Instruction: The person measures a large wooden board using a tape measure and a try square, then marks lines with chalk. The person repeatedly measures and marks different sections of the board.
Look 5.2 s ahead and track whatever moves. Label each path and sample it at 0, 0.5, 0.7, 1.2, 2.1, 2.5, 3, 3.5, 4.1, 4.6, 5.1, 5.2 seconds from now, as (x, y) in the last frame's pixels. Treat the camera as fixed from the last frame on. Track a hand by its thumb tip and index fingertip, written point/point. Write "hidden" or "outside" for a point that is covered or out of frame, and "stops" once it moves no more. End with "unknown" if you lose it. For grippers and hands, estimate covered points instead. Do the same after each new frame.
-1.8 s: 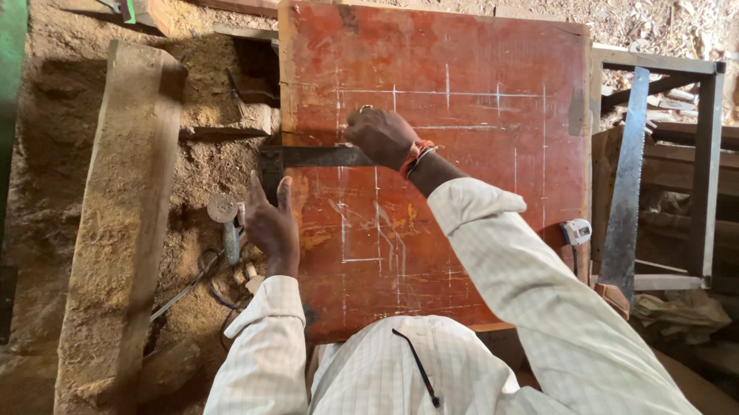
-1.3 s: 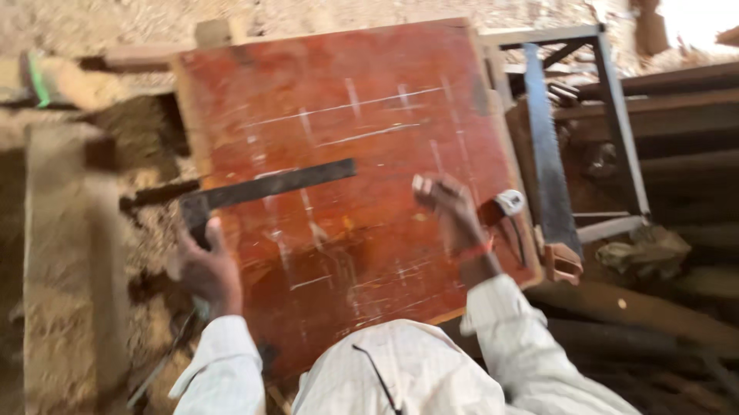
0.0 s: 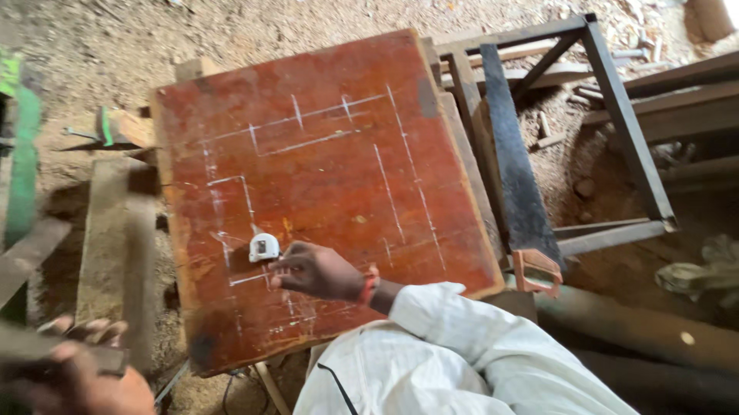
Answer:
dark metal try square: (52, 349) (359, 189) (429, 210) (424, 228) (426, 230) (425, 229) (425, 228) (428, 229) (419, 223) (428, 213) (414, 160) (412, 146)
small white chalk piece: hidden hidden hidden hidden hidden hidden hidden (387, 230) (418, 214) hidden hidden hidden
left hand: (72, 352)/(69, 339) (412, 262)/(406, 239) (406, 276)/(406, 258) (362, 251)/(371, 236) (363, 252)/(370, 238) (362, 252)/(369, 237) (362, 251)/(371, 237) (364, 254)/(373, 238) (364, 249)/(373, 235) (368, 245)/(373, 229) (350, 185)/(360, 169) (348, 170)/(357, 155)
right hand: (277, 285)/(272, 269) (415, 237)/(408, 229) (488, 233)/(483, 239) (477, 236)/(482, 227) (483, 239)/(487, 231) (483, 240)/(486, 229) (494, 232)/(491, 219) (388, 230)/(388, 226) (421, 212)/(423, 213) (485, 215)/(493, 202) (464, 163)/(471, 151) (460, 146)/(467, 134)

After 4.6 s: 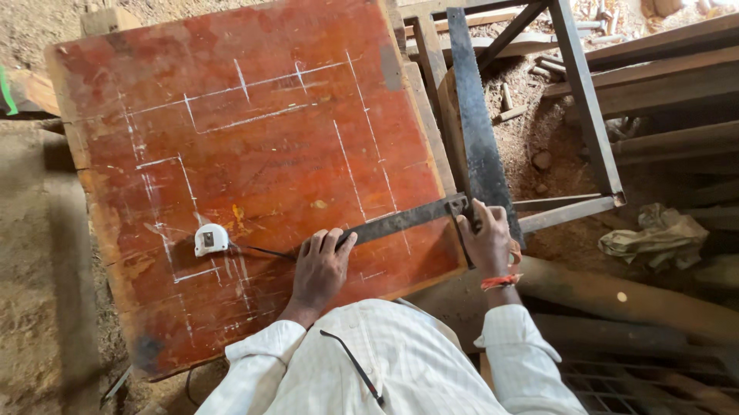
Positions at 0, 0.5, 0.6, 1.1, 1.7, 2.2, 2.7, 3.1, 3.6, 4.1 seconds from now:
dark metal try square: (411, 217) (397, 158) (395, 142) (393, 129) (392, 123) (390, 122) (390, 116) (394, 122) (499, 107) (497, 160)
white tape measure with black strap: (211, 240) (211, 240) (211, 240) (211, 240) (211, 240) (211, 240) (211, 240) (211, 240) (211, 240) (194, 236)
left hand: (348, 252)/(353, 235) (328, 185)/(340, 167) (325, 168)/(336, 151) (326, 151)/(332, 137) (325, 153)/(331, 136) (325, 151)/(332, 134) (325, 149)/(329, 131) (333, 153)/(331, 135) (270, 229)/(269, 214) (203, 256)/(188, 229)
right hand: (468, 218)/(476, 204) (449, 162)/(456, 149) (445, 143)/(452, 131) (445, 133)/(452, 121) (351, 123)/(354, 121) (361, 117)/(364, 119) (482, 114)/(475, 111) (452, 127)/(451, 130) (529, 164)/(530, 166) (502, 226)/(508, 225)

